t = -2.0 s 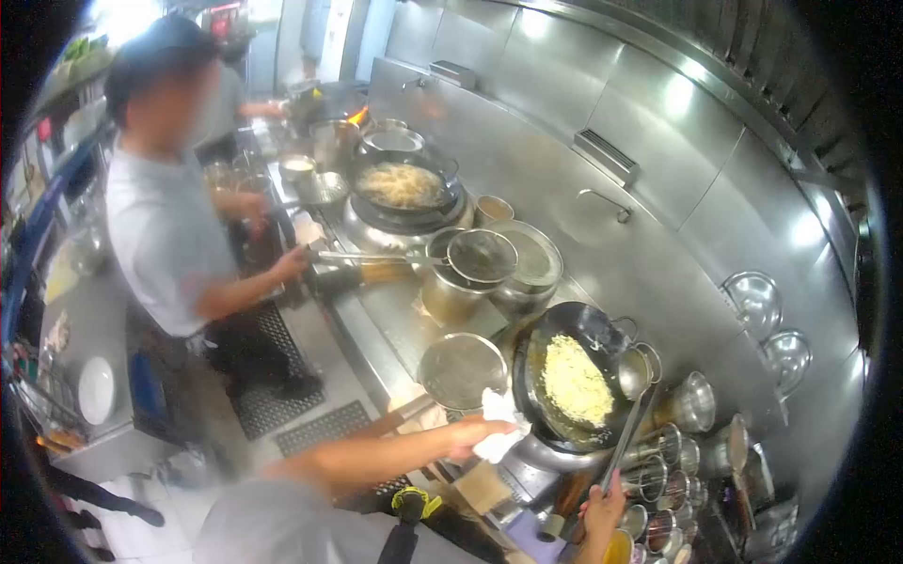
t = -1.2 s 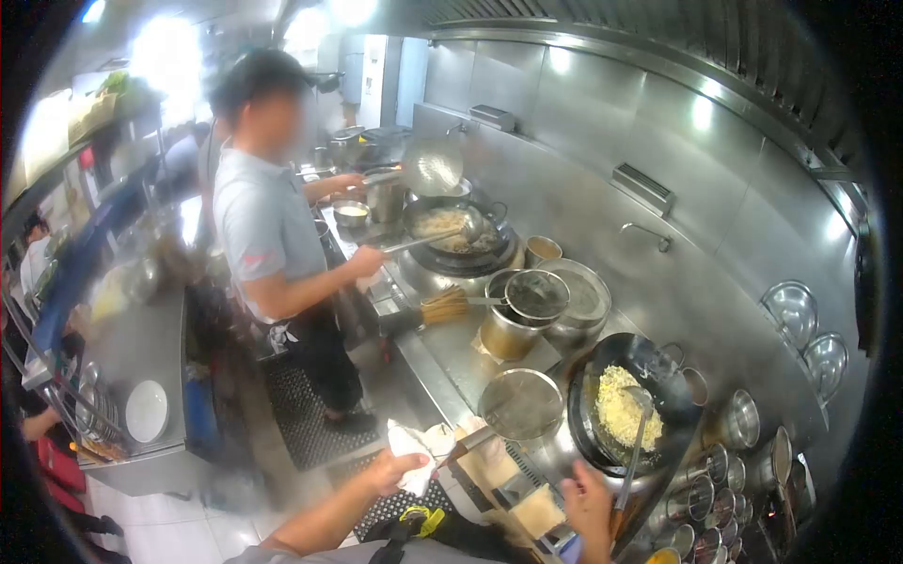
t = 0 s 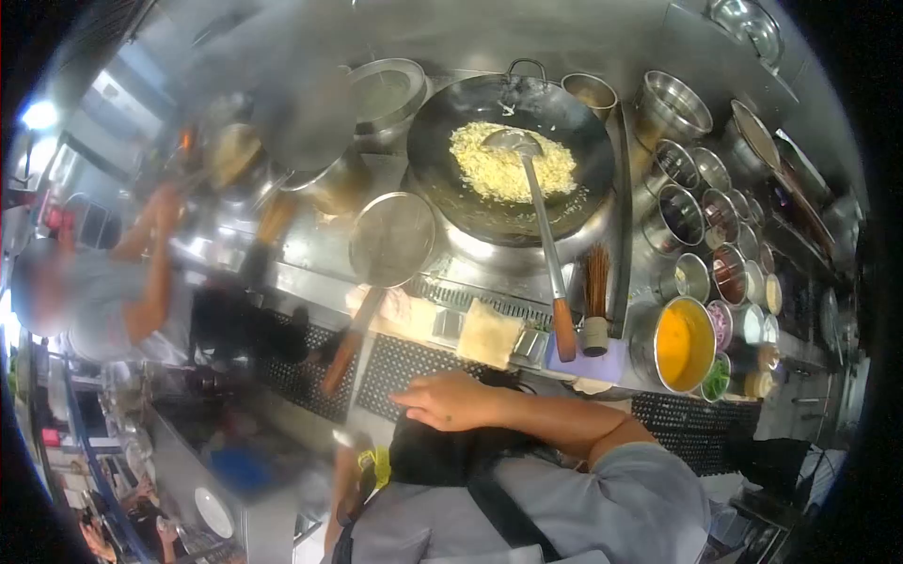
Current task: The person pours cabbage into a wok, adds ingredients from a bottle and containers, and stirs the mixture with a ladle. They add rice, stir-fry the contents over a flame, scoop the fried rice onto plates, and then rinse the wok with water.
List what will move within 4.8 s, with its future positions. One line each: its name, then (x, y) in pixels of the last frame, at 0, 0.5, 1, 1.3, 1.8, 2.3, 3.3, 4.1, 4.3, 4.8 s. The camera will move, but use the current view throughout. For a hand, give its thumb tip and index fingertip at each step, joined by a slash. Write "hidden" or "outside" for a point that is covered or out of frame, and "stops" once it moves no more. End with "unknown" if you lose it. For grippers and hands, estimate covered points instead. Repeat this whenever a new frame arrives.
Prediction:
metal ladle with wooden handle: (540, 219) (540, 219) (540, 219) (540, 219) (538, 212) (542, 228) (564, 202) (582, 169) (527, 173) (541, 211)
white cloth: (348, 439) (359, 448) (303, 425) (181, 346) (172, 317) (173, 301) (253, 359) (315, 334) (305, 343) (304, 444)
left hand: (358, 456)/(354, 454) (364, 443)/(358, 446) (317, 426)/(319, 433) (191, 348)/(181, 335) (186, 317)/(145, 294) (187, 302)/(143, 286) (266, 360)/(258, 343) (340, 335)/(340, 321) (320, 342)/(319, 325) (318, 444)/(314, 446)
right hand: (414, 413)/(400, 399) (367, 423)/(363, 402) (341, 423)/(341, 405) (477, 321)/(479, 291) (529, 335)/(530, 304) (519, 344)/(521, 318) (585, 294)/(583, 246) (582, 214)/(586, 181) (549, 244)/(540, 205) (447, 345)/(435, 312)

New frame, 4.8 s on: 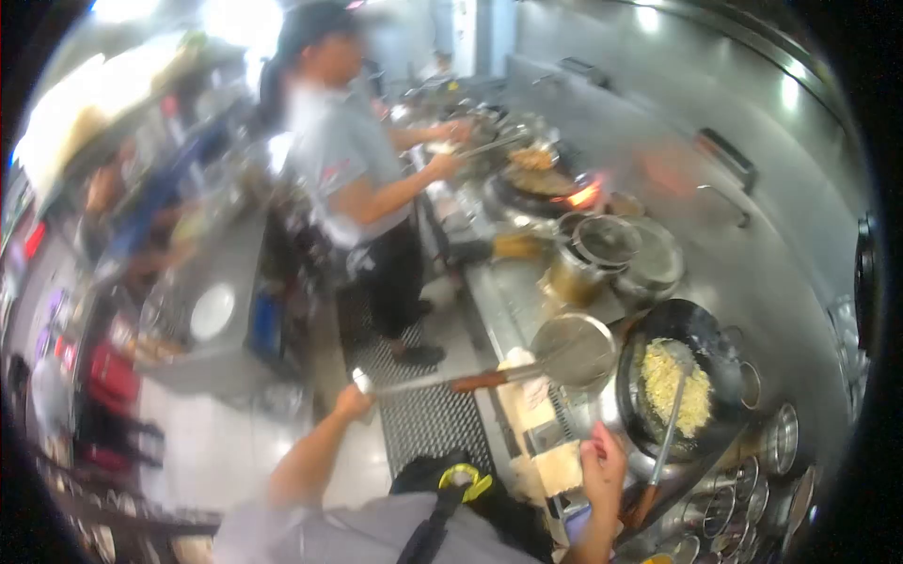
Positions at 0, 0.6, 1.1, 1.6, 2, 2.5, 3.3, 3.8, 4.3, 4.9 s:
white cloth: (363, 382) (323, 428) (326, 383) (318, 352) (339, 358) (313, 415) (293, 410) (294, 383) (379, 322) (422, 327)
left hand: (373, 395)/(364, 391) (338, 440)/(329, 440) (334, 393)/(327, 394) (331, 361)/(324, 362) (348, 367)/(343, 367) (322, 426)/(314, 424) (303, 426)/(292, 423) (300, 395)/(299, 394) (382, 328)/(389, 325) unknown
right hand: (586, 446)/(600, 423) (492, 404)/(493, 385) (460, 313)/(466, 310) (469, 311)/(471, 308) (479, 332)/(482, 327) (440, 342)/(442, 336) (474, 507)/(480, 510) (346, 355)/(349, 346) (640, 466)/(647, 460) unknown

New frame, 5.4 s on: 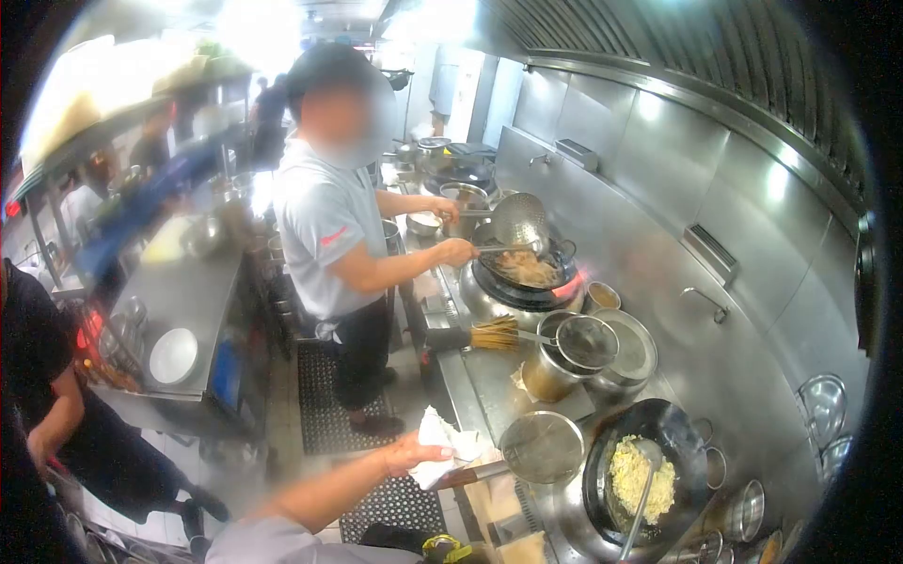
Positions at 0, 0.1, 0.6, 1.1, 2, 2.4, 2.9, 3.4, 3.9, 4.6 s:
metal ladle with wooden handle: (639, 510) (639, 509) (638, 511) (656, 503) (661, 526) (631, 510) (629, 563) (673, 538) (691, 467) (692, 489)
white cloth: (447, 447) (447, 447) (461, 462) (503, 490) (602, 510) (600, 504) (600, 518) (605, 506) stops
left hand: (449, 452)/(458, 450) (450, 455)/(459, 453) (463, 469)/(471, 469) (512, 481)/(530, 488) (616, 505)/(615, 506) (614, 501)/(614, 504) (614, 510)/(614, 516) (618, 500)/(617, 506) (612, 504)/(613, 509) (611, 511)/(612, 516)
right hand: outside outside outside outside/(640, 546) (644, 561)/(660, 549) outside/(641, 544) outside outside/(713, 540) (729, 429)/(729, 440) (751, 451)/(746, 460)

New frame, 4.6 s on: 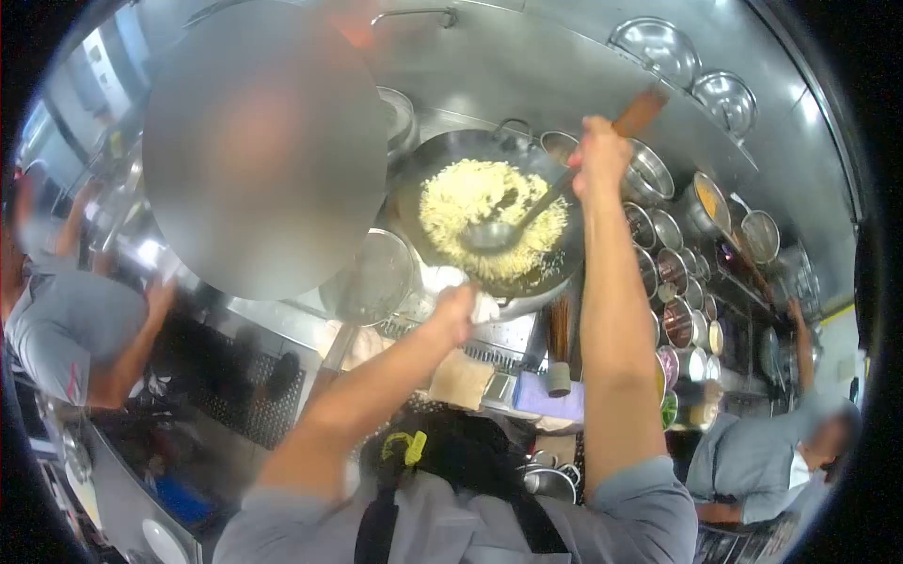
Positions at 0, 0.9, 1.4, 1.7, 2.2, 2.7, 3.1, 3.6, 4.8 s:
black wok: (488, 214) (430, 264) (454, 237) (466, 238) (480, 208) (482, 206) (468, 205) (483, 205) (436, 251)
metal ladle with wooden handle: (553, 193) (571, 204) (529, 201) (549, 197) (515, 155) (574, 174) (521, 203) (565, 141) (579, 197)
white cloth: (466, 293) (459, 361) (474, 309) (458, 329) (470, 283) (471, 290) (469, 285) (470, 288) (458, 352)
left hand: (477, 287)/(485, 288) (462, 346)/(470, 356) (480, 301)/(490, 309) (463, 324)/(464, 328) (467, 273)/(462, 277) (476, 273)/(484, 276) (476, 272)/(482, 275) (475, 267)/(479, 271) (462, 336)/(470, 339)
right hand: (592, 120)/(594, 134) (622, 69)/(627, 88) (547, 97)/(556, 116) (591, 108)/(596, 122) (548, 93)/(556, 109) (589, 74)/(594, 86) (543, 137)/(557, 157) (582, 72)/(589, 86) (614, 54)/(615, 76)

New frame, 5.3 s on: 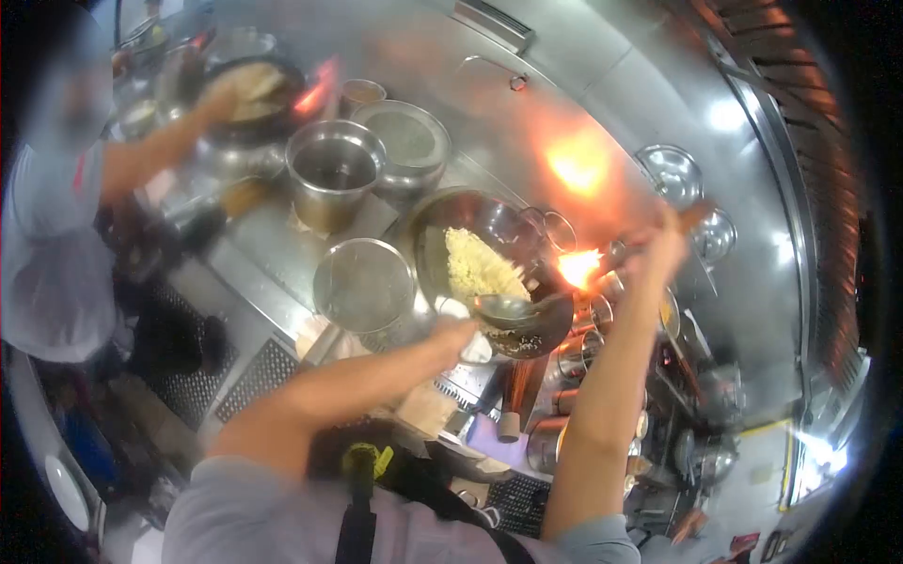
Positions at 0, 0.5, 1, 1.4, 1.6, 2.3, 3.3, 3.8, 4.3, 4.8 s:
black wok: (494, 276) (499, 262) (497, 263) (497, 265) (500, 265) (503, 290) (496, 288) (507, 263) (495, 287) (510, 286)
metal ladle with wooden handle: (586, 276) (548, 224) (563, 285) (549, 252) (570, 232) (600, 301) (537, 317) (523, 339) (545, 330) (548, 361)
white cloth: (467, 334) (467, 323) (467, 325) (467, 324) (466, 324) (488, 350) (440, 380) (466, 327) (434, 377) (465, 343)
left hand: (474, 325)/(473, 333) (479, 318)/(477, 325) (478, 314)/(480, 318) (481, 313)/(481, 319) (478, 314)/(479, 318) (490, 338)/(493, 342) (461, 367)/(462, 369) (477, 320)/(480, 323) (449, 360)/(453, 362) (474, 337)/(478, 341)
right hand: (663, 207)/(659, 217) (581, 187)/(584, 193) (612, 244)/(613, 256) (591, 209)/(593, 221) (607, 210)/(609, 219) (663, 229)/(659, 236) (540, 343)/(537, 337) (522, 401)/(536, 375) (550, 389)/(560, 368) (568, 408)/(566, 394)

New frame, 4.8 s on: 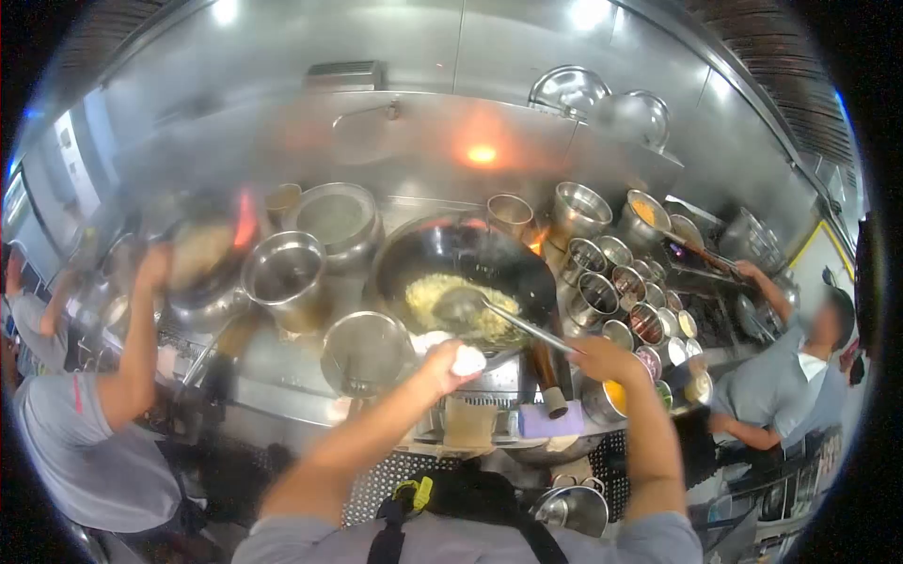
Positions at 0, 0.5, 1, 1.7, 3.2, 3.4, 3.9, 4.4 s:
black wok: (466, 289) (453, 299) (457, 287) (452, 272) (460, 311) (456, 284) (458, 307) (455, 298)
metal ladle with wooden handle: (533, 331) (574, 352) (529, 323) (507, 317) (522, 305) (536, 336) (559, 351) (505, 338)
white cloth: (457, 357) (455, 366) (461, 351) (459, 337) (454, 417) (450, 370) (467, 410) (454, 361)
left hand: (460, 347)/(467, 348) (454, 346)/(461, 345) (464, 342)/(472, 343) (460, 329)/(464, 335) (457, 391)/(465, 390) (454, 363)/(461, 365) (466, 381)/(476, 381) (455, 349)/(462, 351)
right hand: (574, 361)/(568, 349) (617, 368)/(609, 350) (574, 352)/(568, 337) (552, 355)/(546, 336) (555, 351)/(554, 328) (588, 373)/(579, 352) (594, 371)/(581, 347) (541, 388)/(531, 361)

